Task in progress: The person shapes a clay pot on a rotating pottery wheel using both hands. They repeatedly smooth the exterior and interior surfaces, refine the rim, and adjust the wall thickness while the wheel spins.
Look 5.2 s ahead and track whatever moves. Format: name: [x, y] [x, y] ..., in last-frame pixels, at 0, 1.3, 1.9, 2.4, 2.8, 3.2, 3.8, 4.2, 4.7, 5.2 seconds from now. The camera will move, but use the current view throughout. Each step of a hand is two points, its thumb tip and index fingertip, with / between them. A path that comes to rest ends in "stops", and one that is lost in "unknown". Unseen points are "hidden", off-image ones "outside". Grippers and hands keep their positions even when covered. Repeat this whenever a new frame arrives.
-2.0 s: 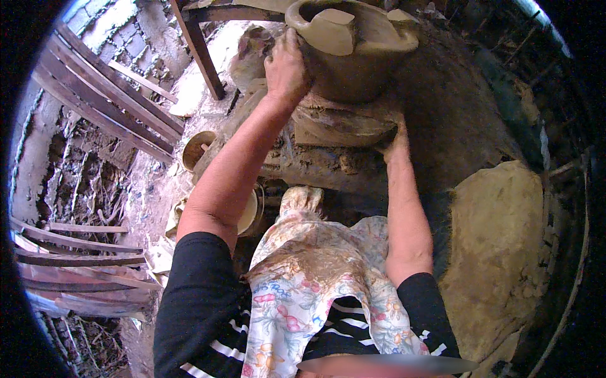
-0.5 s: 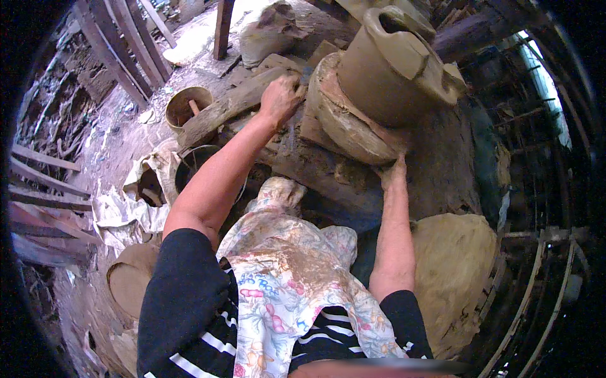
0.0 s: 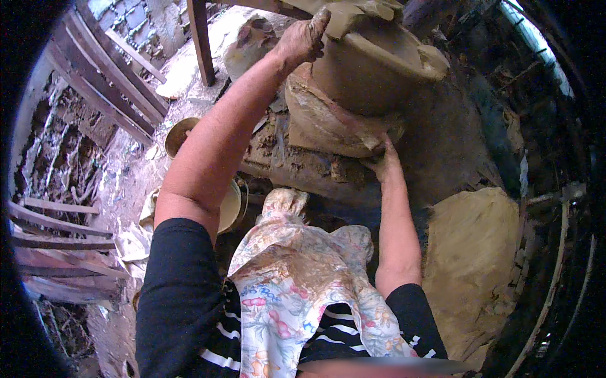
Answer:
round clay-covered pottery wheel: [339, 118] [330, 119] [327, 120] [323, 119] [321, 119] [329, 125] [328, 123] [330, 121] [333, 121] [339, 125]
left hand: [324, 32]/[325, 29] [315, 47]/[336, 20] [312, 60]/[349, 25] [332, 65]/[361, 37] [328, 61]/[359, 33] [363, 97]/[366, 68] [349, 75]/[336, 61] [298, 107]/[295, 106] [304, 39]/[302, 22] [360, 8]/outside
right hand: [386, 132]/[378, 132] [372, 131]/[366, 131] [379, 130]/[376, 131] [375, 130]/[376, 130] [371, 130]/[372, 134] [373, 128]/[372, 129] [363, 130]/[371, 138] [370, 130]/[368, 131] [376, 132]/[374, 136] [379, 134]/[380, 136]

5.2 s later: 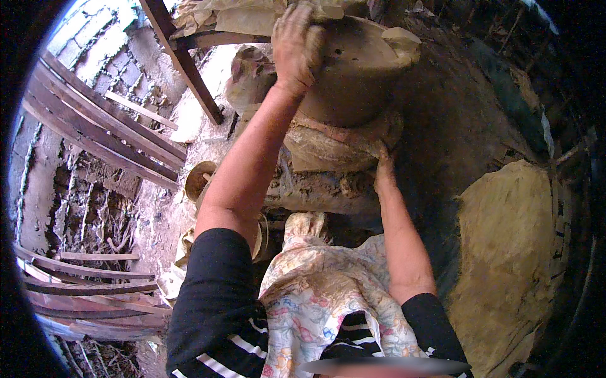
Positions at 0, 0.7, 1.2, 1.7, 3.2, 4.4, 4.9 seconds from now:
wet clay pot with rim lugs: [352, 68] [348, 69] [351, 70] [347, 72] [352, 77] [370, 84] [370, 83]
round clay-covered pottery wheel: [341, 140] [333, 137] [329, 137] [324, 137] [333, 137] [338, 142] [338, 143]
left hand: [312, 25]/[302, 3] [310, 38]/[295, 21] [338, 51]/[331, 39] [300, 70]/[314, 45] [254, 260]/[244, 248] [346, 94]/[339, 50] [346, 89]/[346, 45]

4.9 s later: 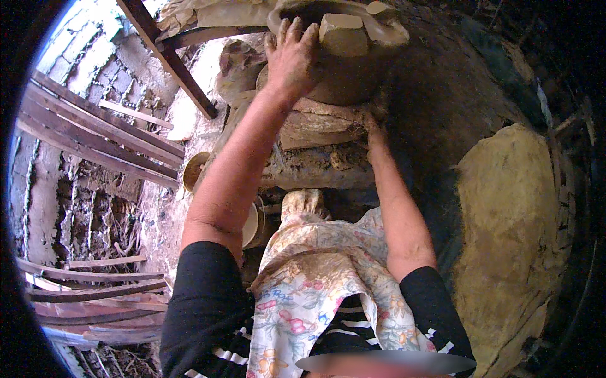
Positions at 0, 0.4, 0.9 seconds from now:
left hand: [322, 60]/[315, 18] [308, 56]/[303, 21] [307, 58]/[294, 20]

